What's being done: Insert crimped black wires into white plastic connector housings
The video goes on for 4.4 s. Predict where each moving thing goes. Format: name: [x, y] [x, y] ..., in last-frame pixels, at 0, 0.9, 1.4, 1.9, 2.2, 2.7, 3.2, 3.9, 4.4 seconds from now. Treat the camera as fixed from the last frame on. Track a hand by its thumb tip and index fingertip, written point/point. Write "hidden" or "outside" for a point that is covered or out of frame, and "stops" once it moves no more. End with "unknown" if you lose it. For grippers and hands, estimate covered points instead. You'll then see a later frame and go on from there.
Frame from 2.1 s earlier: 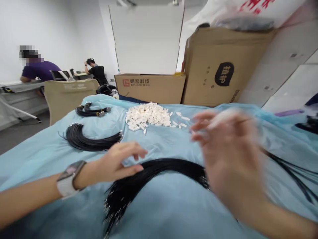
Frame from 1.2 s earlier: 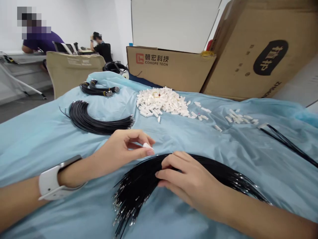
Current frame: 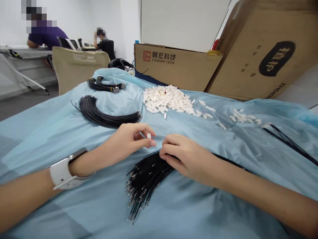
white plastic connector housing: [149, 137] [153, 147] [154, 149] [155, 145] [156, 147] [157, 150] [157, 151] [156, 150] [158, 156]
left hand: [157, 142]/[154, 140] [155, 150]/[155, 150] [158, 154]/[158, 153] [158, 148]/[158, 145] [161, 148]/[160, 146] [163, 153]/[160, 152] [162, 152]/[160, 151] [157, 154]/[159, 156] [158, 158]/[162, 161]
right hand: [164, 153]/[164, 160] [160, 172]/[158, 174] [165, 171]/[158, 180] [174, 148]/[173, 154] [176, 145]/[170, 147] [175, 146]/[170, 148] [176, 146]/[171, 149] [170, 151]/[167, 154] [168, 155]/[166, 159]

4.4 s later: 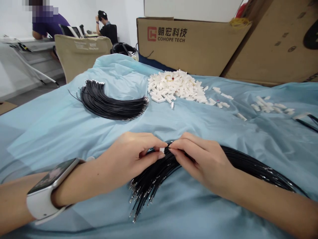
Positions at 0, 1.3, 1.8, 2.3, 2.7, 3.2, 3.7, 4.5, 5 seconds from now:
white plastic connector housing: [162, 150] [160, 142] [160, 141] [159, 141] [160, 143] [162, 147] [157, 134] [157, 138] [156, 134]
crimped black wire: [169, 144] [173, 137] [173, 136] [172, 136] [170, 139] [170, 142] [172, 135] [170, 135] [171, 131]
crimped black wire: hidden [172, 140] [172, 139] [171, 139] [170, 141] [169, 145] [172, 136] [170, 135] [171, 132]
left hand: [163, 152]/[167, 155] [167, 142]/[162, 143] [167, 142]/[161, 141] [165, 143]/[161, 142] [166, 146]/[162, 147] [162, 151]/[165, 154] [161, 138]/[158, 138] [166, 142]/[160, 140] [164, 136]/[159, 135]
right hand: [174, 149]/[171, 154] [184, 140]/[179, 145] [184, 140]/[182, 146] [184, 141]/[181, 147] [180, 142]/[177, 148] [176, 146]/[171, 151] [168, 166]/[167, 166] [176, 150]/[173, 157] [190, 137]/[184, 141]

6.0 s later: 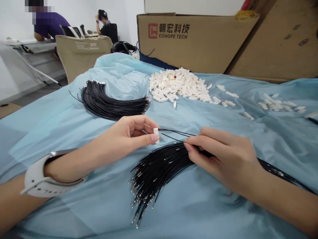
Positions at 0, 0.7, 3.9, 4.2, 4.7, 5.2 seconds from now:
white plastic connector housing: [157, 135] [156, 134] [173, 143] [172, 140] [167, 131] [164, 132]
crimped black wire: [179, 132] [180, 133] [180, 140] [181, 138] [190, 134] [192, 133]
crimped black wire: [177, 140] [177, 140] [180, 142] [181, 140] [190, 135] [192, 134]
left hand: [165, 139]/[160, 137] [163, 137]/[159, 135] [196, 173]/[192, 104] [181, 146]/[177, 147] [176, 133]/[172, 130] [173, 136]/[168, 133]
right hand: [190, 142]/[190, 149] [191, 141]/[190, 149] [190, 141]/[184, 147] [191, 140]/[186, 142] [186, 158]/[180, 165] [191, 155]/[185, 160]

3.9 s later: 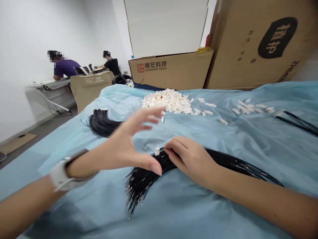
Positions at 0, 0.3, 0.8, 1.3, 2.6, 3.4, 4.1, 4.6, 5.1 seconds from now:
white plastic connector housing: [158, 151] [157, 150] [153, 142] [151, 143] [152, 147] [154, 149] [154, 149] stops
crimped black wire: [163, 149] [163, 147] [172, 143] [171, 142] [176, 146] [168, 142] [167, 143] stops
crimped black wire: [163, 150] [163, 148] [172, 144] [171, 143] [177, 147] hidden hidden hidden hidden
left hand: [166, 170]/[164, 122] [164, 153]/[163, 154] [159, 144]/[159, 141] [157, 146]/[155, 145] [157, 150]/[157, 148] [158, 149]/[156, 146] [158, 149]/[156, 148] [158, 149]/[156, 148] [160, 151]/[158, 150]
right hand: [170, 148]/[167, 154] [170, 147]/[167, 150] [168, 162]/[166, 170] [171, 159]/[170, 165] [160, 176]/[155, 188] [170, 152]/[169, 155] [170, 153]/[169, 157] stops

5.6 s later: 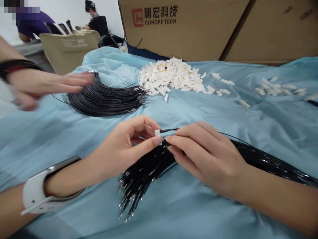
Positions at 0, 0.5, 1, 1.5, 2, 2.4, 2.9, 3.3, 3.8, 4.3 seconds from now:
crimped black wire: [172, 129] [197, 131] [195, 131] [175, 128] [174, 129] [174, 130] [171, 133] [192, 130] [173, 127] [172, 129]
left hand: [163, 137]/[159, 136] [166, 138]/[159, 136] [164, 135]/[159, 135] [160, 136]/[157, 134] [162, 140]/[158, 137] [164, 138]/[159, 137] [166, 141]/[163, 141] [161, 135]/[159, 132] [162, 136]/[158, 134] [163, 139]/[160, 136]
right hand: [174, 149]/[168, 146] [167, 169]/[160, 176] [170, 162]/[162, 170] [181, 142]/[175, 148] [180, 142]/[173, 148] [179, 143]/[174, 151] [174, 144]/[170, 150] [171, 161]/[164, 171] [178, 143]/[173, 147] [178, 144]/[170, 148]

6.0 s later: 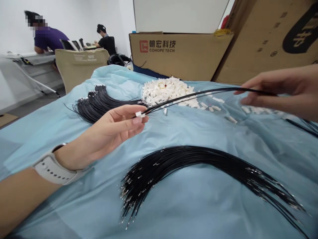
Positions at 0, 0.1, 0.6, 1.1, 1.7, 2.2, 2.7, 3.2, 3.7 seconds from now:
white plastic connector housing: [140, 115] [147, 128] [156, 147] [157, 147] [158, 151] [159, 152] [162, 150] [158, 147] [159, 151]
crimped black wire: [214, 90] [191, 110] [197, 145] [209, 140] [212, 137] [212, 137] [212, 130] [203, 139] [208, 137]
crimped black wire: hidden hidden hidden hidden hidden hidden hidden [171, 162] [171, 149]
left hand: [143, 119]/[143, 108] [152, 131]/[154, 125] [158, 150]/[158, 140] [163, 150]/[160, 149] [164, 153]/[160, 152] [165, 154]/[162, 154] [164, 153]/[165, 154] [165, 150]/[161, 148] [165, 154]/[161, 153]
right hand: [242, 113]/[234, 97] [235, 134]/[225, 90] [178, 177]/[165, 181] [185, 154]/[176, 157] [182, 151]/[179, 154] [181, 151]/[178, 156] [179, 153]/[172, 154] [182, 157]/[178, 167] [179, 151]/[176, 157]

